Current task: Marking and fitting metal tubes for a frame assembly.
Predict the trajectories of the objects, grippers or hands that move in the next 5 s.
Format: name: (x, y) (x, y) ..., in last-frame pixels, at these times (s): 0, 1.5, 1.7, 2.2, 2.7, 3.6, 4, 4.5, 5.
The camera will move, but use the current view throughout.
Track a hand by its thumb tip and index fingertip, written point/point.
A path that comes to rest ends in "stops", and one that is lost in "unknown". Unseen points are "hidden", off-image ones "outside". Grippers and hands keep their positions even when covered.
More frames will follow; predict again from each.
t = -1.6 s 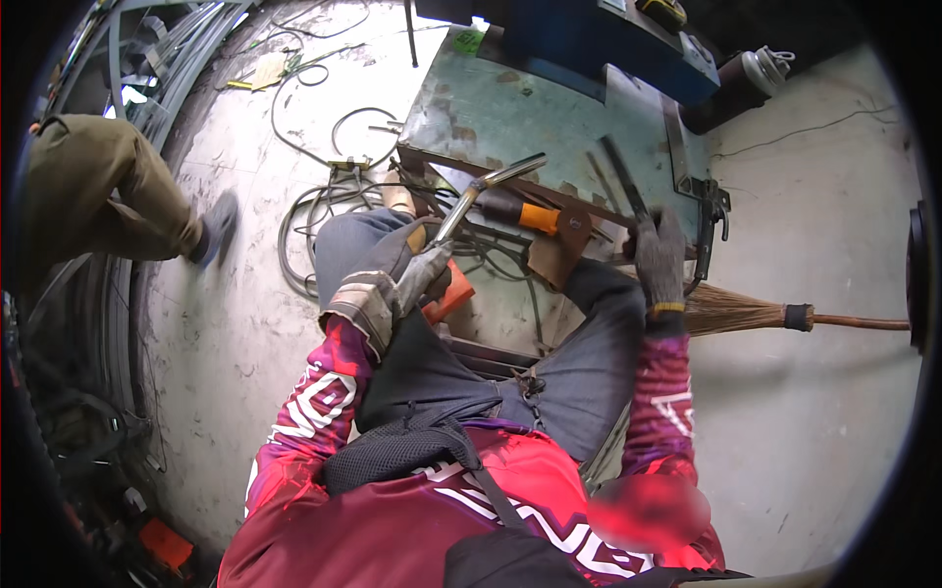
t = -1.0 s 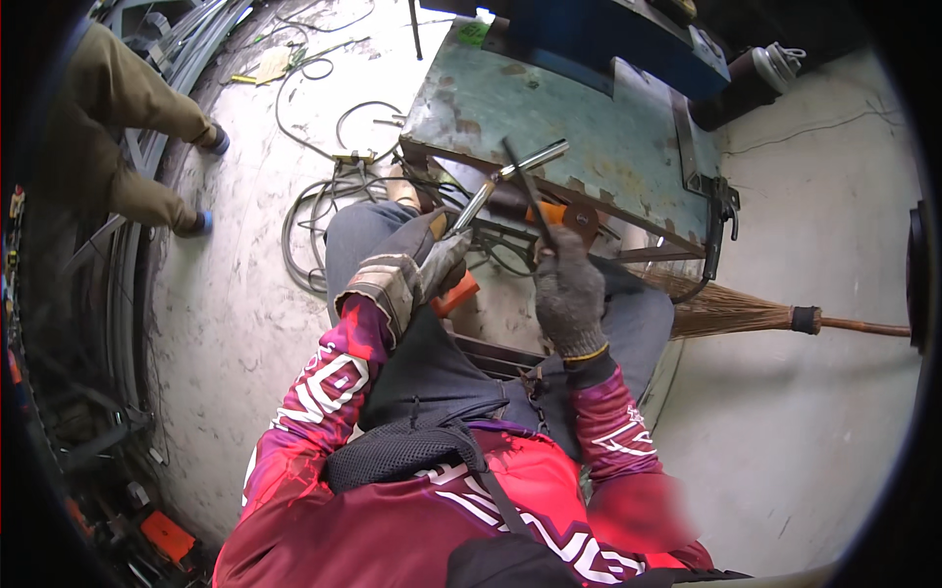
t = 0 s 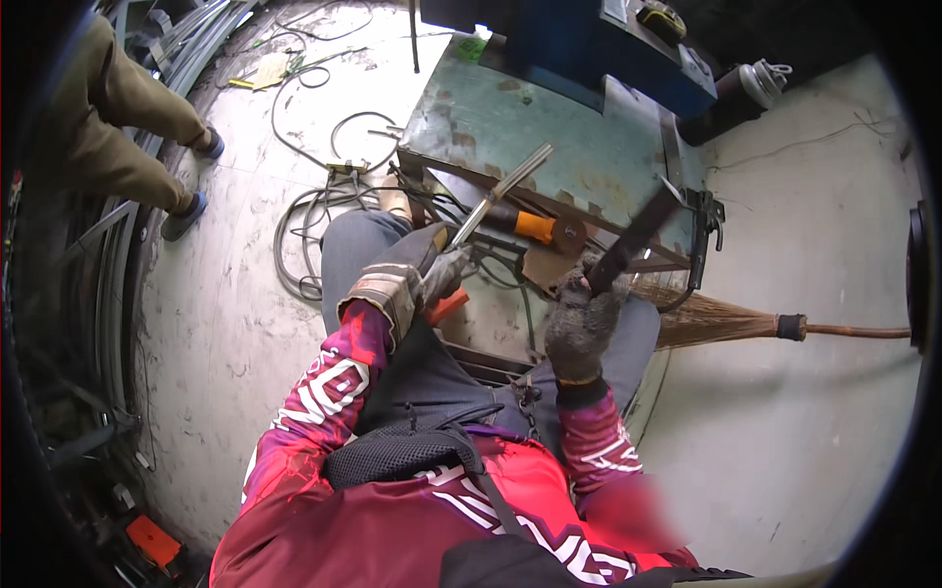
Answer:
bent steel tube: (467, 228) (497, 232) (491, 231) (498, 230) (506, 233) (502, 244) (490, 247) (496, 242) (497, 244)
dark flat metal bar: (633, 240) (615, 236) (646, 209) (700, 287) (570, 259) (605, 247) (625, 235) (601, 225) (656, 214)
left hand: (469, 253)/(459, 260) (500, 259)/(495, 227) (494, 255)/(487, 227) (490, 254)/(487, 237) (496, 260)/(491, 247) (493, 272)/(479, 264) (486, 275)/(480, 253) stops
right hand: (559, 281)/(571, 260) (593, 293)/(597, 273) (619, 284)/(616, 267) (591, 295)/(607, 270) (574, 303)/(575, 290) (579, 309)/(580, 297) (599, 300)/(591, 295) (586, 293)/(593, 275) (608, 273)/(610, 262)

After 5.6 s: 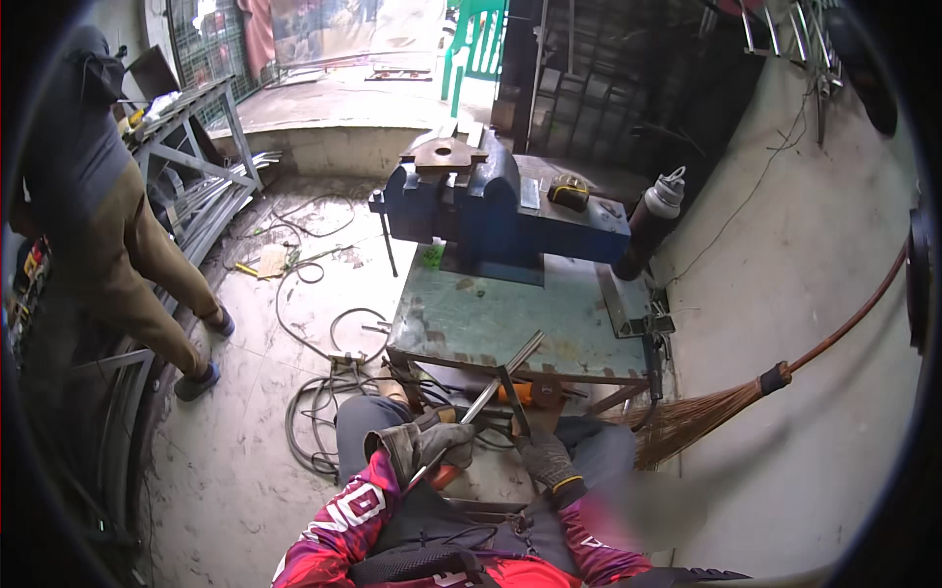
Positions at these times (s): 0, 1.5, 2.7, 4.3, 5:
bent steel tube: (477, 407) (464, 393) (463, 395) (528, 464) (552, 467)
dark flat metal bar: (514, 401) (559, 368) (645, 330) (653, 397) (641, 403)
left hand: (471, 431)/(474, 421) (459, 420)/(448, 402) (453, 427)/(447, 414) (496, 500)/(504, 466) (531, 497)/(538, 463)
right hand: (519, 438)/(527, 433) (536, 406)/(536, 398) (610, 387)/(600, 379) (617, 446)/(607, 438) (592, 456)/(600, 436)

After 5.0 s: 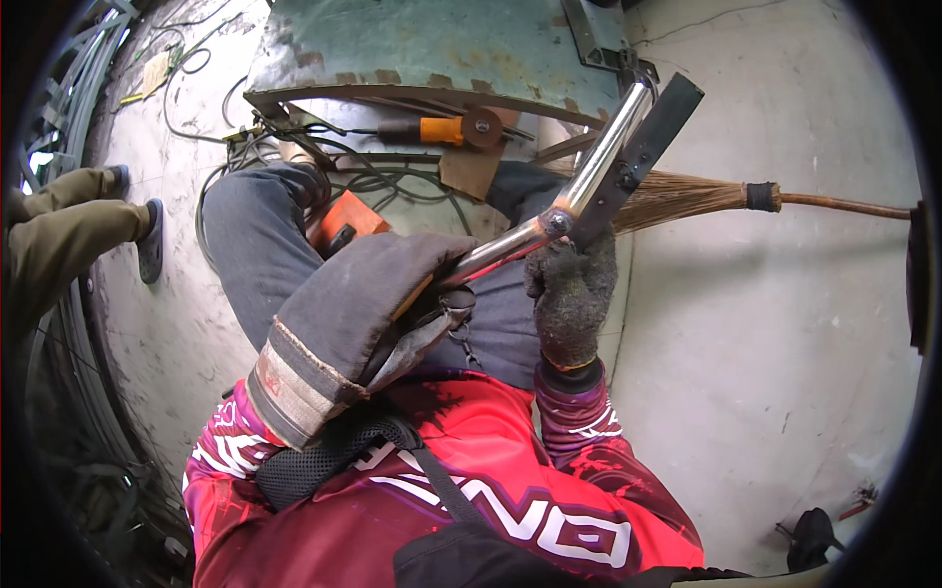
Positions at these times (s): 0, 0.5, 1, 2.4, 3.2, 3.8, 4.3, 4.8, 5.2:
bent steel tube: (489, 257) (492, 243) (452, 194) (374, 159) (354, 149) (336, 167) (341, 167) stops
dark flat metal bar: (633, 166) (616, 169) (547, 213) (730, 229) (496, 182) (717, 140) (544, 92) (441, 151) (512, 76)
left hand: (458, 311)/(464, 249) (458, 298)/(466, 242) (432, 240)/(432, 197) (365, 194)/(387, 171) (350, 176)/(353, 171) (337, 204)/(327, 186) (337, 202)/(324, 174) (343, 200)/(331, 175) (344, 203)/(332, 183)
right hand: (553, 238)/(564, 205) (549, 237)/(543, 225) (556, 282)/(556, 277) (622, 255)/(609, 232) (482, 256)/(475, 249) (610, 159)/(606, 137) (478, 155)/(479, 144) (445, 177)/(447, 164) (483, 166)/(482, 158)

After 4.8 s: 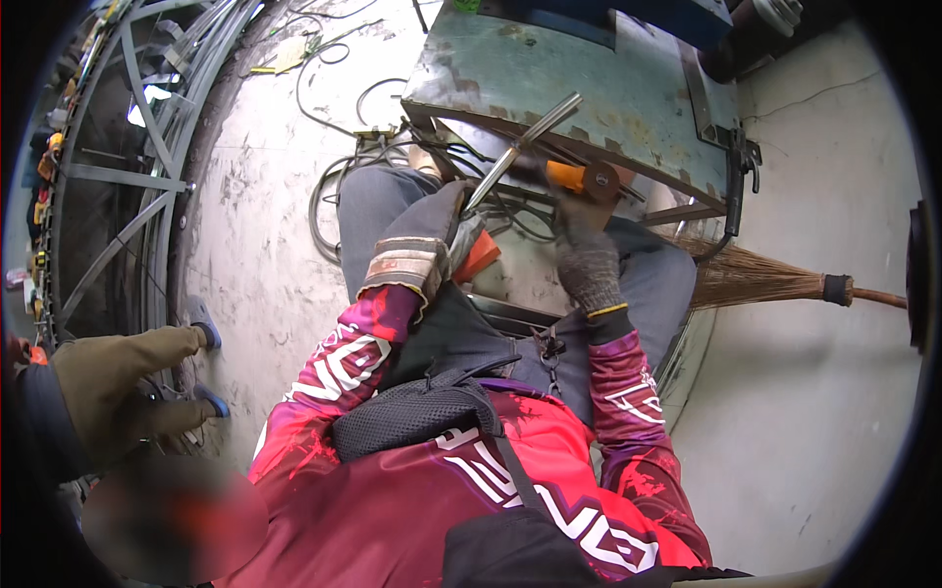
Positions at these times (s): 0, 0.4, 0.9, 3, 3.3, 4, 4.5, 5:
bent steel tube: (481, 193) (487, 192) (469, 185) (380, 181) (345, 208) (338, 201) (348, 193) (357, 187)
dark flat metal bar: (567, 198) (637, 144) (631, 176) (676, 95) stops
bent steel tube: hidden hidden hidden hidden hidden hidden (631, 233) (603, 216)
bent steel tube: hidden hidden hidden hidden hidden hidden (627, 240) (599, 224)
left hand: (478, 220)/(469, 196) (480, 224)/(469, 203) (464, 221)/(464, 201) (366, 214)/(376, 210) (362, 207)/(374, 220) (359, 208)/(367, 216) (365, 200)/(377, 190) (363, 207)/(378, 189)
right hand: (568, 222)/(571, 211) (603, 219)/(603, 213) (593, 234)/(597, 228) (529, 199)/(536, 195) (528, 220)/(528, 214) (543, 218)/(545, 211) (547, 198)/(553, 196) (626, 252)/(642, 240)

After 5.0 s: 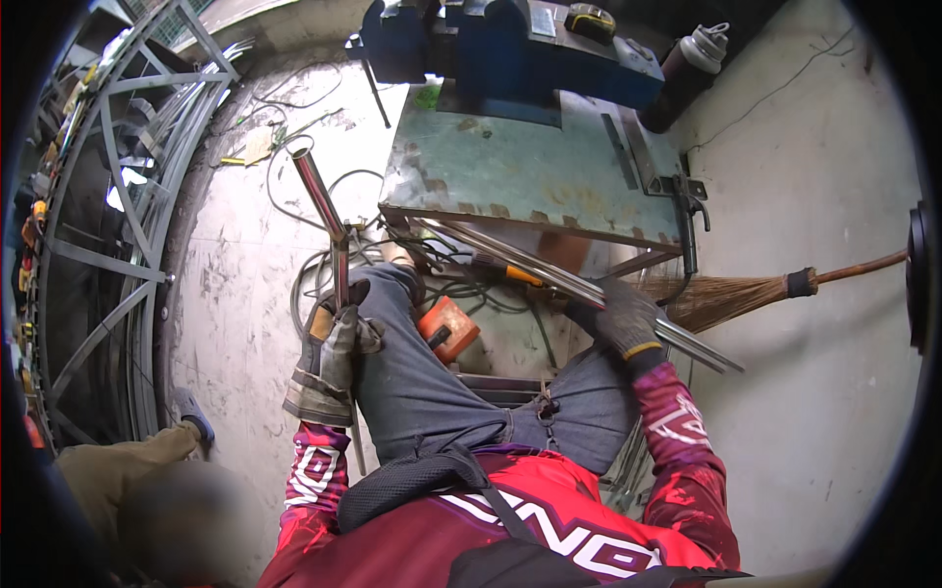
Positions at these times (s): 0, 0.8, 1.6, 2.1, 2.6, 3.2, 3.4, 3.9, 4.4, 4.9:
bent steel tube: (341, 287) (181, 177) (391, 186) (392, 188) (384, 189) (432, 23) (457, 153) (459, 155) (461, 147) (458, 138)
bent steel tube: (567, 279) (645, 197) (575, 182) (453, 162) (458, 163) (806, 147) (871, 244) (863, 304) (773, 256) (735, 209)
bent steel tube: (564, 288) (639, 205) (572, 190) (457, 170) (458, 174) (797, 158) (886, 259) (868, 325) (773, 289) (720, 236)
right hand: (593, 308)/(606, 294) (725, 358)/(731, 339) (653, 316)/(659, 301) (558, 210)/(555, 181) (541, 219)/(547, 193) (711, 255)/(723, 244) (768, 305)/(777, 297) (771, 332)/(791, 306) (635, 335)/(649, 319) (595, 311)/(610, 294)

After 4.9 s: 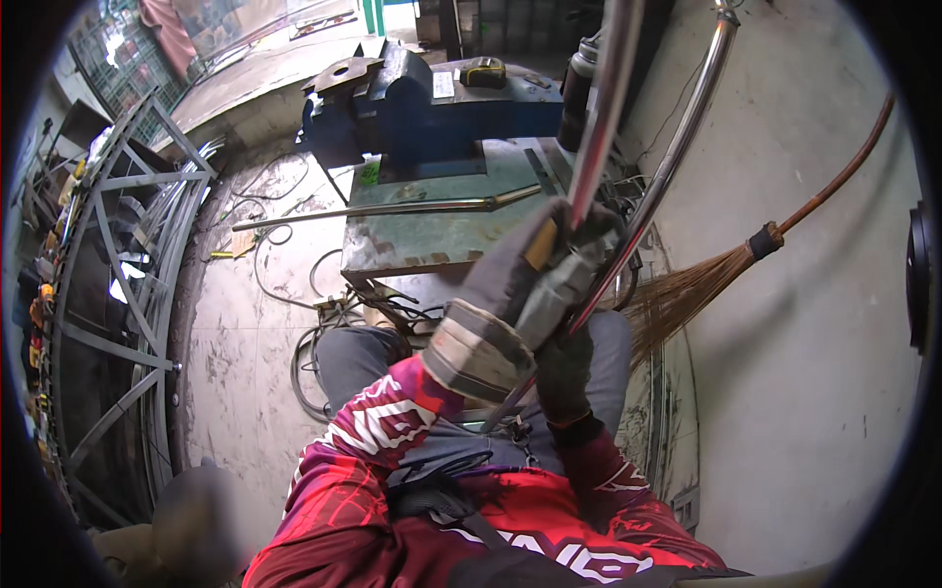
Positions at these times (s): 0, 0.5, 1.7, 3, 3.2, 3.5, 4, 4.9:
bent steel tube: (587, 184) (369, 240) (383, 234) (381, 224) (388, 221) (388, 221) (381, 229) (390, 221)
bent steel tube: (642, 220) (758, 278) (682, 282) (431, 266) (436, 265) (413, 257) (386, 255) (388, 234)
left hand: (581, 243)/(583, 206) (375, 259)/(380, 230) (421, 230)/(422, 216) (413, 226)/(419, 194) (393, 256)/(406, 215) (371, 271)/(376, 247) (344, 252)/(346, 244) (431, 238)/(443, 201)
right hand: (539, 323)/(548, 304) (724, 277)/(722, 260) (679, 284)/(658, 268) (402, 264)/(406, 269) (429, 258)/(428, 259) (426, 253)/(424, 260) (544, 220)/(521, 181) (545, 226)/(529, 196)

